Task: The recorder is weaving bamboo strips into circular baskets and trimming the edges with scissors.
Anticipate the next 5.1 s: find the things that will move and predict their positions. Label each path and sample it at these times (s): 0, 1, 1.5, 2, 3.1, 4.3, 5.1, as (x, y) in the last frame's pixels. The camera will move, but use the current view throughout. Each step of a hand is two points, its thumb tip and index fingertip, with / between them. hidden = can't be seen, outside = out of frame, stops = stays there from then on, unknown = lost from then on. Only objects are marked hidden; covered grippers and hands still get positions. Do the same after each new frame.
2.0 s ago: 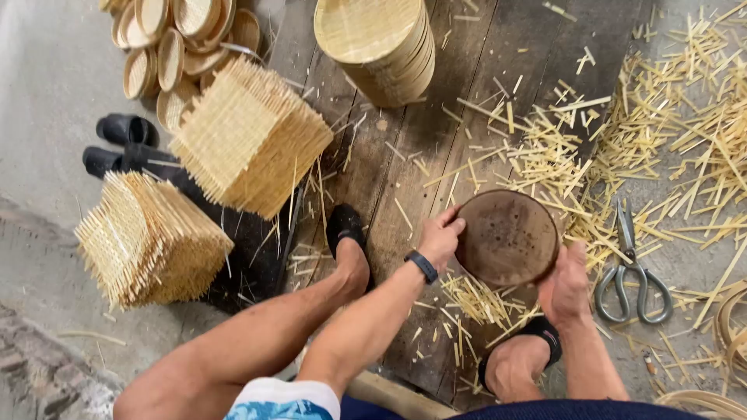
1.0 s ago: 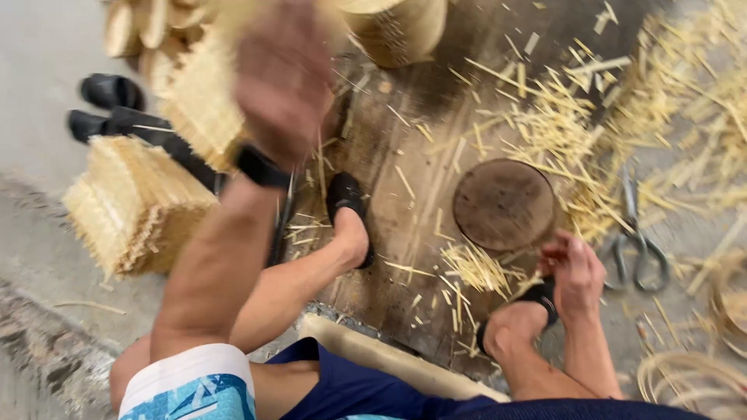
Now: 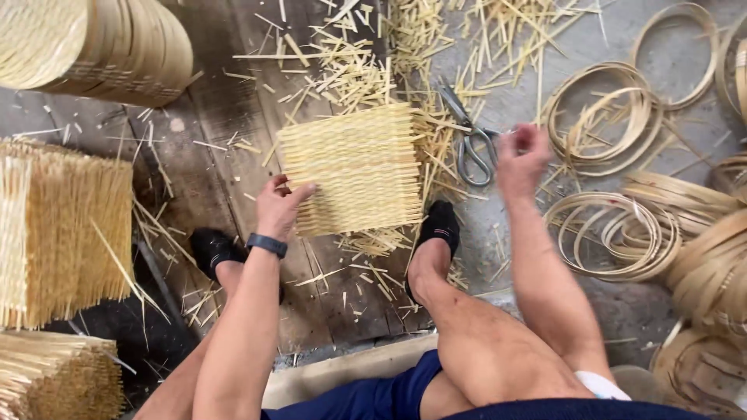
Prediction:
woven bamboo mat: (350, 168) (368, 167) stops
bamboo hoop: hidden (403, 183) (400, 182) (360, 145) (381, 242) (338, 191) (356, 176)
left hand: (313, 185)/(295, 173) (335, 158)/(351, 165) (309, 155)/(348, 162) (331, 160)/(357, 153) (303, 156)/(333, 209) (265, 154)/(285, 171) (312, 185)/(303, 164)
right hand: (502, 136)/(517, 128) (474, 138)/(451, 151) (451, 127)/(455, 160) (359, 213)/(366, 186) (353, 199)/(353, 182) (393, 166)/(395, 161) (401, 165)/(407, 159)

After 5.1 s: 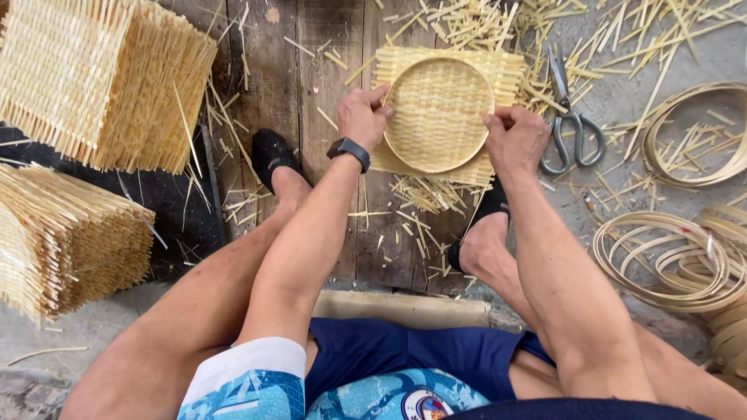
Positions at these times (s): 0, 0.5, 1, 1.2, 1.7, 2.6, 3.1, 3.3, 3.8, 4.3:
round wooden mold: hidden hidden hidden hidden hidden hidden (444, 101) (435, 122) (453, 113) (442, 121)
woven bamboo mat: (441, 114) (441, 114) (441, 114) (441, 114) (462, 108) (442, 134) (482, 114) (458, 158) (463, 65) (445, 77)
bamboo hoop: (438, 114) (439, 119) (441, 118) (443, 118) (450, 115) (443, 133) hidden hidden hidden hidden
metal scissors: (567, 114) (567, 114) (567, 114) (567, 114) (567, 114) (567, 114) (567, 114) (562, 132) (562, 142) (503, 158)
left hand: (387, 110)/(386, 85) (389, 110)/(385, 99) (395, 110)/(389, 98) (392, 111)/(386, 102) (446, 73)/(454, 60) (445, 81)/(440, 90) (442, 147)/(452, 131) (419, 181)/(425, 170) (466, 141)/(460, 72) (452, 150)/(435, 87)
right hand: (489, 115)/(497, 112) (497, 118)/(500, 114) (494, 124)/(502, 123) (493, 124)/(497, 121) (404, 183)/(414, 127) (468, 74)/(461, 72) (622, 159)/(624, 157) (554, 180)/(568, 163) (537, 176)/(549, 166) (481, 176)/(491, 189)

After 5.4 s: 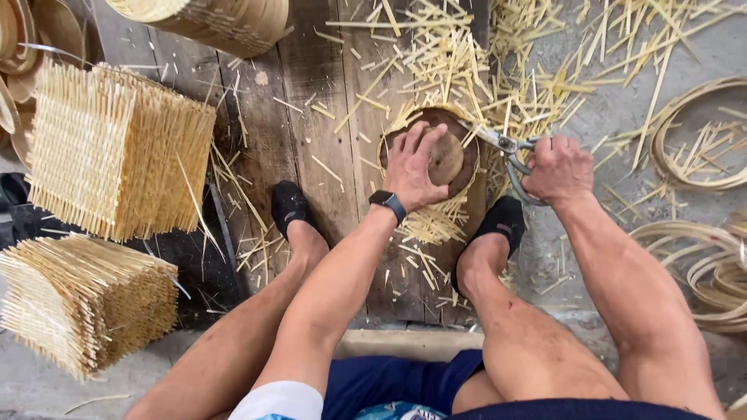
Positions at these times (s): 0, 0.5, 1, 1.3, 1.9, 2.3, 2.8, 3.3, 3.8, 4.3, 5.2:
metal scissors: (511, 149) (522, 137) (508, 146) (502, 148) (503, 141) (507, 144) (506, 148) (506, 144) (503, 141) (507, 146) (557, 132)
left hand: (444, 185)/(442, 123) (452, 178)/(429, 119) (453, 175)/(422, 119) (446, 185)/(431, 123) (447, 185)/(425, 124) (447, 182)/(435, 126) (436, 195)/(456, 146) (449, 184)/(436, 127) (451, 187)/(445, 127) (442, 194)/(459, 139) (465, 118)/(459, 111)
right hand: (533, 158)/(544, 155) (530, 154)/(552, 154) (518, 159)/(541, 153) (523, 159)/(540, 157) (509, 158)/(536, 148) (516, 159)/(540, 152) (517, 161)/(543, 154) (503, 165)/(534, 150) (502, 161)/(538, 150) (520, 160)/(542, 158) (478, 158)/(483, 157)

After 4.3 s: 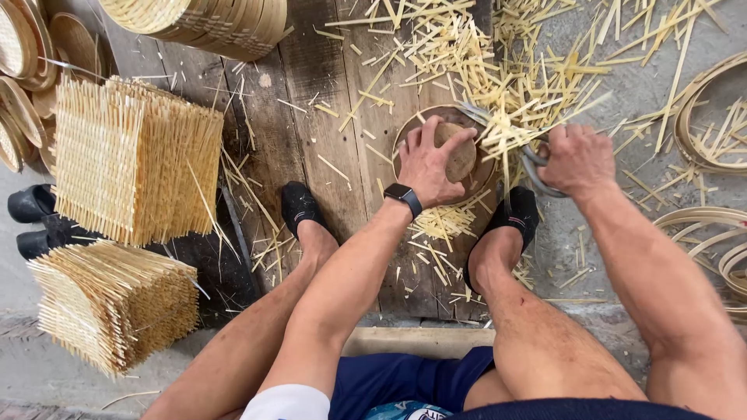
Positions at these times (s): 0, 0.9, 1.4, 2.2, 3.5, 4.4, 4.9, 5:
round wooden mold: (445, 155) (448, 157) (450, 159) (459, 156) (546, 169) (528, 172) (486, 171) (460, 156)
woven bamboo mat: hidden hidden hidden hidden (420, 138) outside outside outside
bamboo hoop: hidden hidden (450, 159) (459, 157) (417, 139) outside outside outside
metal scissors: (519, 142) (581, 121) stops
left hand: (457, 191)/(472, 134) (479, 110)/(472, 103) (418, 92)/(417, 92) (416, 171)/(422, 173) (418, 128)/(399, 110) (175, 24)/outside (206, 26)/outside (307, 63)/(273, 30)
right hand: (540, 150)/(564, 147) (494, 151)/(499, 149) (608, 63)/(581, 63) (496, 183)/(495, 186) (578, 186)/(564, 171) (561, 179)/(564, 143) (535, 159)/(507, 135) (515, 144)/(484, 127)

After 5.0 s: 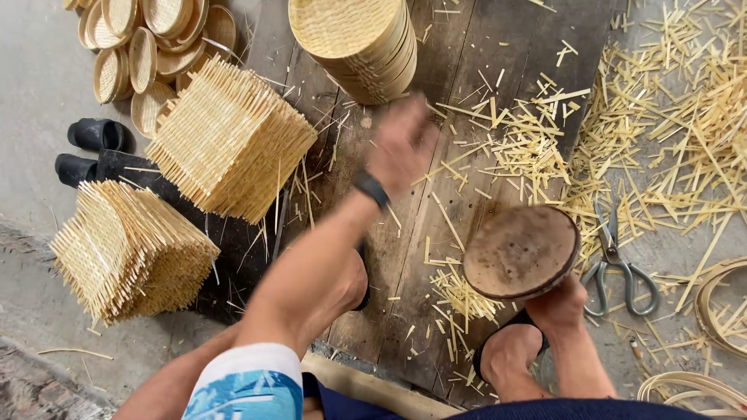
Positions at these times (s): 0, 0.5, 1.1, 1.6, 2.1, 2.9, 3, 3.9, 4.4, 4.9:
round wooden mold: (522, 252) (494, 237) (492, 227) (492, 227) hidden hidden hidden hidden hidden hidden
woven bamboo mat: (210, 128) (210, 128) (208, 109) (134, 117) (514, 232) (502, 227) (502, 224) (523, 233) stops
bamboo hoop: hidden hidden hidden hidden hidden hidden hidden outside outside (637, 317)
left hand: (435, 131)/(424, 98) (331, 139)/(311, 113) (227, 122)/(222, 116) (199, 128)/(194, 119) (455, 218)/(429, 195) (452, 219)/(445, 207) (446, 213)/(423, 193) (433, 203)/(416, 181) (443, 201)/(427, 177) (613, 273)/(624, 276)
right hand: (561, 263)/(535, 240) (529, 270)/(521, 269) (536, 274)/(526, 275) (561, 259)/(544, 257) (555, 250)/(564, 242) (711, 315)/(744, 318) (691, 314)/(743, 315) outside outside (670, 290)/(717, 281)

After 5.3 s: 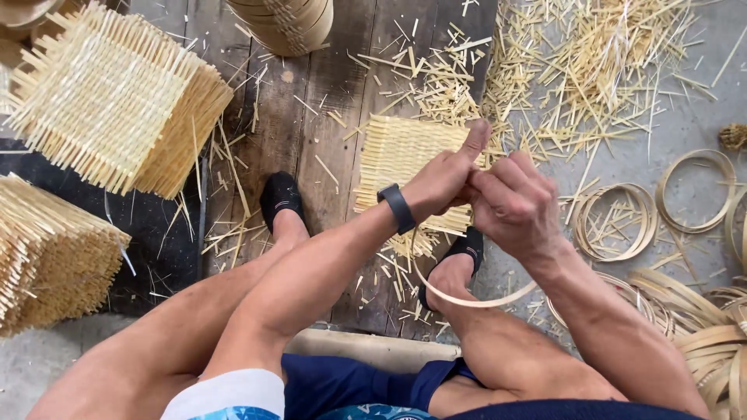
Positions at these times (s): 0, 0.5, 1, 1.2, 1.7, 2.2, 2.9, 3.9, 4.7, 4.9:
woven bamboo mat: (414, 163) (414, 163) (414, 163) (414, 163) (414, 163) (414, 163) (414, 163) (428, 172) (426, 163) (412, 164)
bamboo hoop: (479, 245) (477, 136) (452, 164) (430, 144) (414, 164) (414, 169) (416, 164) (417, 175) (415, 170) (409, 167)
left hand: (477, 125)/(457, 181) (386, 100)/(406, 118) (401, 96)/(391, 122) (371, 108)/(380, 121) (370, 155)/(366, 147) (370, 163)/(366, 161) (373, 157)/(368, 154) (418, 133)/(420, 127) (414, 126)/(418, 124) (408, 128)/(416, 128)
right hand: (478, 183)/(470, 177) (573, 105)/(532, 123) (519, 125)/(523, 164) (486, 145)/(483, 148) (455, 172)/(461, 169) (460, 167)/(465, 165) (457, 171)/(464, 168) (413, 221)/(418, 210) (396, 206)/(397, 166) (413, 161)/(418, 142)

